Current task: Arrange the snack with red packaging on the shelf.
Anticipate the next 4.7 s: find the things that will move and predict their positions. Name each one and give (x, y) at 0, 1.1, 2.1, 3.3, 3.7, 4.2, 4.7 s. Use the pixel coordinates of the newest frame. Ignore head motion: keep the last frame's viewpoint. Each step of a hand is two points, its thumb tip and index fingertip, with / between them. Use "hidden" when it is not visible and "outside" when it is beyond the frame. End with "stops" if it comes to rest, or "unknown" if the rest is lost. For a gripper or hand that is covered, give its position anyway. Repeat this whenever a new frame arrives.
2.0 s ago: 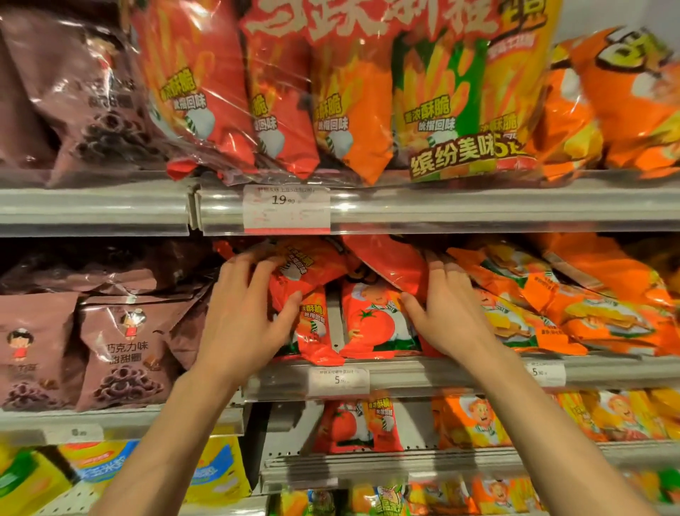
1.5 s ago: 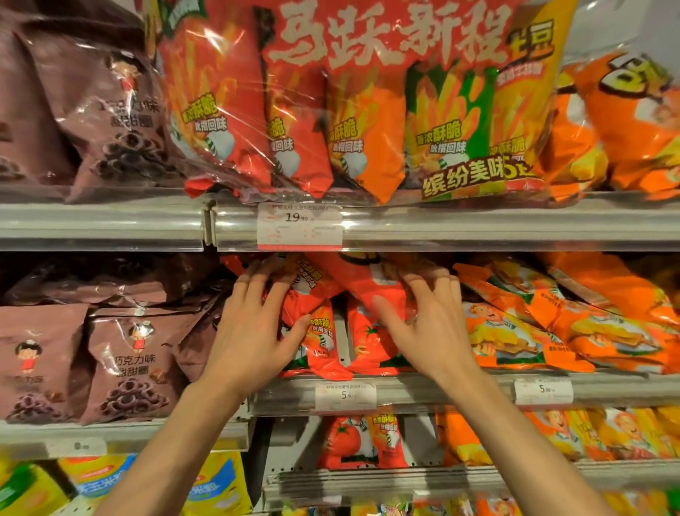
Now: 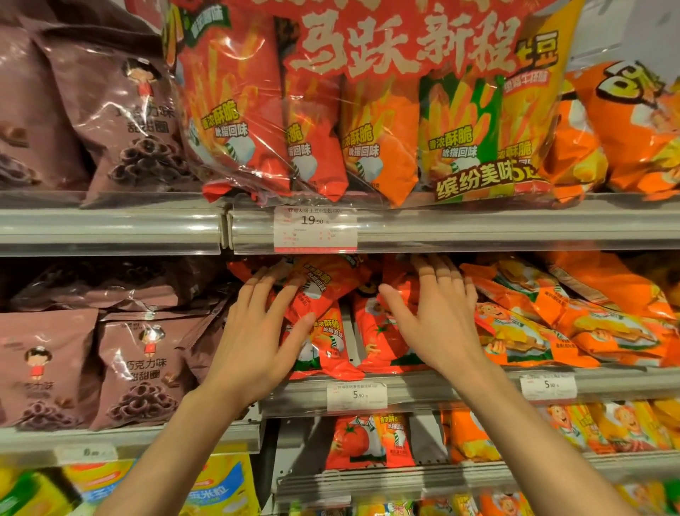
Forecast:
red potato snack bag: (313, 285) (298, 317) (234, 366) (189, 354) (193, 356) (196, 353) (280, 328)
red potato snack bag: (321, 345) (321, 345) (321, 345) (300, 300) (307, 299) (306, 295) hidden
red potato snack bag: (395, 289) (425, 296) stops
left hand: (309, 316)/(296, 283) (249, 294)/(249, 298) (206, 346)/(185, 316) (148, 330)/(122, 302) (157, 334)/(135, 303) (160, 332)/(135, 301) (257, 301)/(230, 281)
right hand: (387, 286)/(417, 263) (328, 304)/(352, 280) (295, 345)/(311, 309) (312, 298)/(324, 307) (291, 320)/(325, 324) (296, 306)/(318, 312) (314, 288)/(320, 290)

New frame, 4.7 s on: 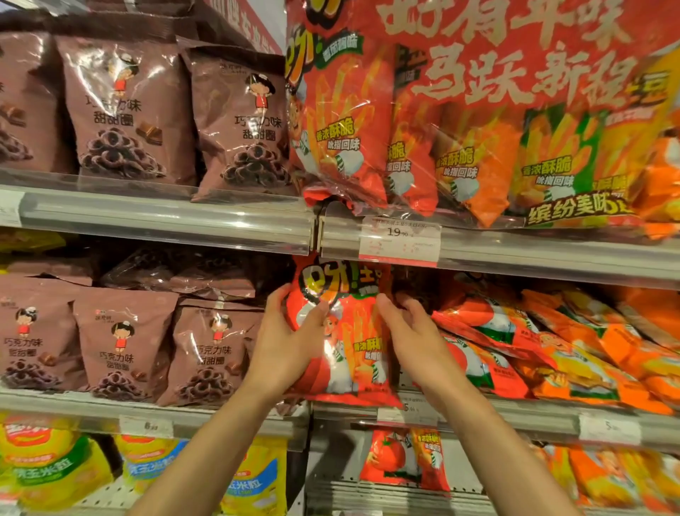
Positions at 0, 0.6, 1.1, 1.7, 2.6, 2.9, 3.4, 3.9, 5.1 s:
red potato snack bag: (342, 332) (350, 319) stops
red potato snack bag: (489, 317) (489, 317) (489, 317) (489, 317) (491, 316) (491, 337) (487, 352) (403, 344) (379, 342)
red potato snack bag: (483, 367) (483, 367) (483, 367) (483, 367) (483, 367) (483, 367) (467, 362) (453, 357) (440, 313)
left hand: (324, 303)/(297, 282) (329, 297)/(313, 275) (331, 327)/(318, 298) (345, 377)/(347, 363) (481, 308)/(448, 286) (488, 338)/(452, 303) (483, 316)/(446, 292) (387, 318)/(370, 288) (363, 314)/(349, 287)
right hand: (380, 297)/(382, 300) (377, 298)/(390, 301) (381, 315)/(396, 294) (488, 403)/(479, 398) (541, 329)/(539, 314) (536, 316)/(525, 316) (523, 337)/(526, 315) (439, 320)/(465, 309) (453, 313)/(475, 305)

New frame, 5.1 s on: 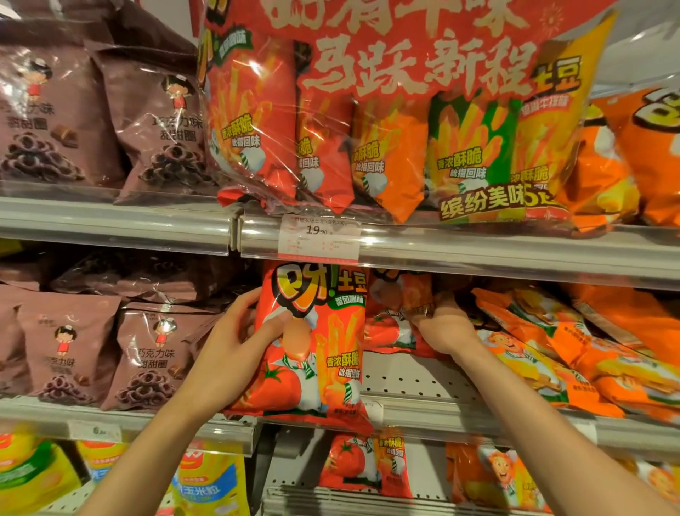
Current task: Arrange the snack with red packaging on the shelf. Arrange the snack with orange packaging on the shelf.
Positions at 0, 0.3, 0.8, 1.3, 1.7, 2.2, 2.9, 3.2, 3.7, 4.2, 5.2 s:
red potato snack bag: (308, 343) (312, 343) (363, 347) (404, 325) (406, 330) (403, 329) (415, 330) stops
red potato snack bag: (398, 314) (397, 312) (426, 301) hidden hidden hidden hidden hidden hidden hidden hidden
orange potato snack bag: (531, 317) (531, 317) (531, 317) (531, 317) (531, 317) (531, 317) (531, 317) (531, 317) (531, 317) (538, 318) (549, 318)
orange potato snack bag: (629, 319) (629, 319) (629, 319) (629, 319) (629, 319) (629, 319) (629, 319) (629, 319) (629, 319) (612, 312) (619, 321)
left hand: (287, 314)/(281, 287) (283, 318)/(281, 287) (342, 330)/(332, 298) (323, 346)/(308, 311) (324, 350)/(308, 312) (320, 352)/(305, 311) (354, 398)/(355, 385) (434, 436)/(426, 419) (486, 377)/(491, 363) (516, 313)/(483, 305) (530, 319)/(499, 298)
right hand: (410, 313)/(436, 305) (407, 310)/(427, 303) (390, 323)/(398, 313) (429, 296)/(444, 281) (399, 320)/(442, 291) (394, 329)/(436, 293) (469, 432)/(463, 426) (576, 449)/(567, 451) (628, 380)/(618, 382) (635, 338)/(675, 319) (618, 329)/(632, 314)

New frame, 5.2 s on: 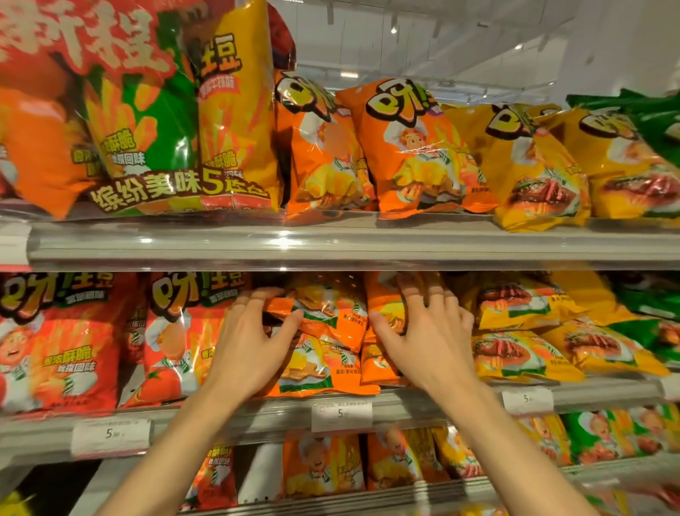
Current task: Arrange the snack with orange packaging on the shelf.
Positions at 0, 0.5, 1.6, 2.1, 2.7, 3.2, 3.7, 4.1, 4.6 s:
orange potato snack bag: (321, 306) (320, 307) (305, 343) (209, 363) (167, 366) (165, 363) (180, 361) (180, 360) (210, 362)
orange potato snack bag: (313, 365) (313, 365) (313, 365) (313, 365) (297, 347) (293, 313) (304, 316) (305, 306) (298, 298)
orange potato snack bag: (398, 301) (405, 300) (425, 306) stops
left hand: (298, 309)/(281, 290) (291, 309)/(285, 306) (280, 318)/(269, 302) (187, 351)/(164, 315) (128, 359)/(108, 328) (124, 355)/(109, 320) (139, 352)/(128, 317) (140, 352)/(125, 320) (172, 358)/(158, 325)
right hand: (377, 310)/(407, 293) (388, 307)/(406, 291) (339, 332)/(359, 307) (255, 364)/(267, 332) (282, 328)/(338, 305) (295, 298)/(322, 300) (288, 327)/(326, 317) (296, 312)/(347, 286) (271, 316)/(290, 305)

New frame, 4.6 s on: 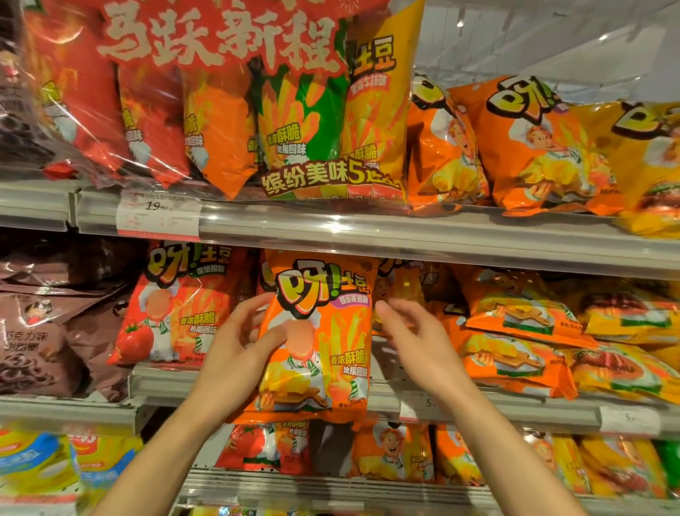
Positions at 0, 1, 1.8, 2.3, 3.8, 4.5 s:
orange potato snack bag: (313, 338) (383, 317) (384, 318) (391, 315) stops
orange potato snack bag: (515, 309) (515, 309) (515, 309) (515, 309) (512, 306) (521, 332)
left hand: (287, 330)/(278, 299) (311, 337)/(302, 316) (303, 350)/(300, 324) (336, 413)/(338, 389) (500, 301)/(461, 283) (510, 319)/(482, 303)
right hand: (378, 302)/(386, 294) (398, 299)/(435, 290) (376, 336)/(398, 300) (474, 437)/(464, 432) (608, 334)/(595, 315) (553, 293)/(561, 289)

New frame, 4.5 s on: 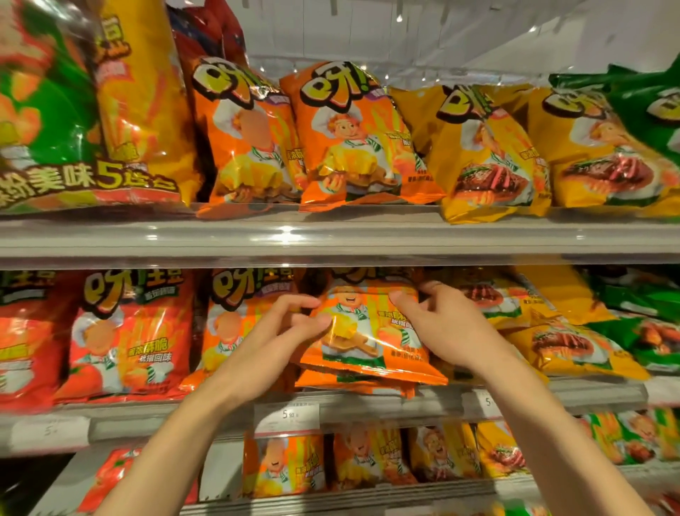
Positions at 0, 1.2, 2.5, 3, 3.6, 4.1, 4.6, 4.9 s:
orange potato snack bag: (370, 330) (232, 353) (239, 353) (258, 353) (341, 324) (342, 323) (341, 324) (346, 315)
orange potato snack bag: (356, 381) (348, 344) (341, 306) (339, 306) hidden hidden hidden hidden
left hand: (325, 321)/(322, 304) (211, 329)/(200, 306) (210, 331)/(204, 304) (235, 333)/(220, 304) (264, 350)/(247, 317) (269, 356)/(251, 323) (251, 373)/(240, 344) (235, 414)/(236, 399)
right hand: (393, 286)/(419, 281) (332, 321)/(380, 312) (348, 307)/(377, 291) (330, 307)/(352, 288) (357, 296)/(373, 282) (313, 330)/(348, 290) (334, 358)/(354, 320) (351, 421)/(340, 419)

